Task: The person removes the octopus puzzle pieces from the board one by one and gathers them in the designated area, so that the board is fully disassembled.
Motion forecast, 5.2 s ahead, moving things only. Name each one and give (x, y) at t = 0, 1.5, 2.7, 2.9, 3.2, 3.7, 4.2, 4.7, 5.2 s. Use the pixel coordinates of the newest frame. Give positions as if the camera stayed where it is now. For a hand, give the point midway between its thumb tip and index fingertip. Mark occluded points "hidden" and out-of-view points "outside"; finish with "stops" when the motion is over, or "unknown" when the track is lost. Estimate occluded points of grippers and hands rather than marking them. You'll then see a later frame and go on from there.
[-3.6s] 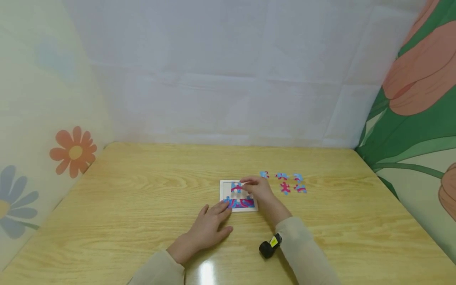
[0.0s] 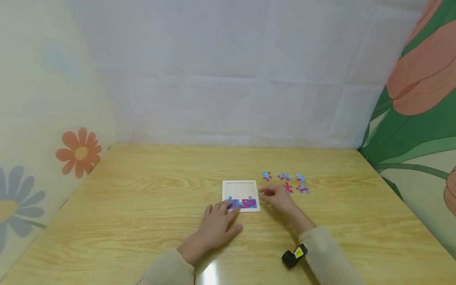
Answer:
purple and magenta corner jigsaw piece: (252, 203) (251, 202) (252, 200) (253, 199) (258, 198) (274, 192) (289, 189) (301, 190) (311, 194)
right hand: (245, 194) (239, 201) (240, 198) (241, 197) (246, 194) (262, 188) (276, 184) (288, 185) (297, 190)

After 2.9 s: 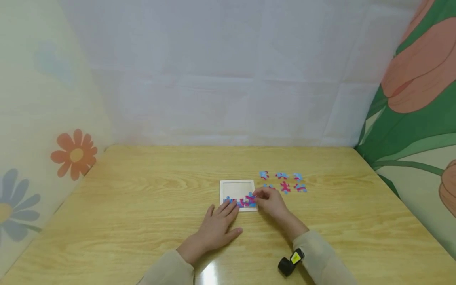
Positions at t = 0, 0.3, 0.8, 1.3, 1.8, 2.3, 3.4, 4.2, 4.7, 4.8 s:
purple and magenta corner jigsaw piece: (251, 199) (256, 197) (272, 191) (286, 188) (298, 188) (308, 192) (307, 198) stops
right hand: (239, 196) (244, 194) (260, 187) (274, 183) (286, 184) (294, 189) (294, 194) (294, 193) (290, 188) (286, 186)

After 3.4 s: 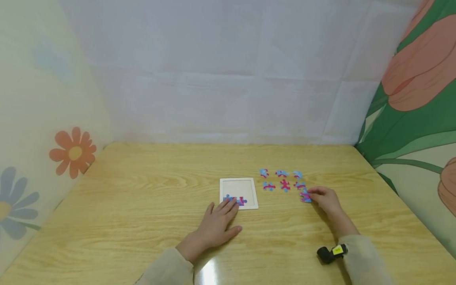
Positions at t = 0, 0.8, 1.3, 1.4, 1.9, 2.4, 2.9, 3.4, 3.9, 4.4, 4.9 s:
right hand: (293, 192) (294, 191) (290, 186) (286, 185) (254, 183) (233, 192) (230, 197) stops

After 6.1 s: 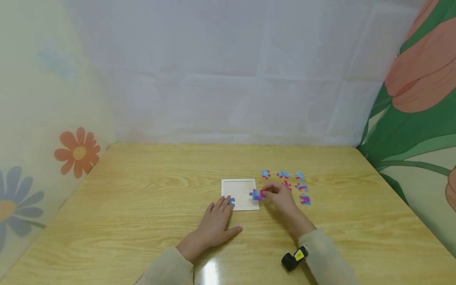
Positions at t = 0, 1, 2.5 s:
blue and magenta edge jigsaw piece: (257, 195) (287, 193) (290, 199)
right hand: (247, 191) (276, 188) (280, 194)

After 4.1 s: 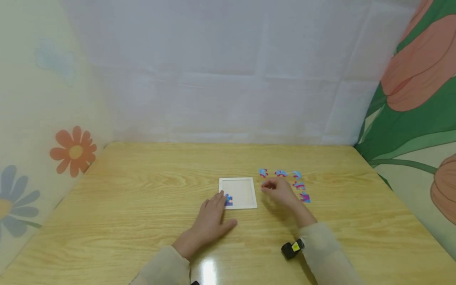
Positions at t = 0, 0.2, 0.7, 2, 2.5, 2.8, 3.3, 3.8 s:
blue and purple corner jigsaw piece: (228, 200) (228, 200) (228, 200) (228, 199) (228, 199) (229, 199) (230, 199) (238, 196)
left hand: (217, 207) (213, 202) (209, 199) (209, 200) unknown
right hand: (247, 187) (234, 190) (219, 195) (217, 198) (218, 196) (218, 196) (220, 195) (226, 193)

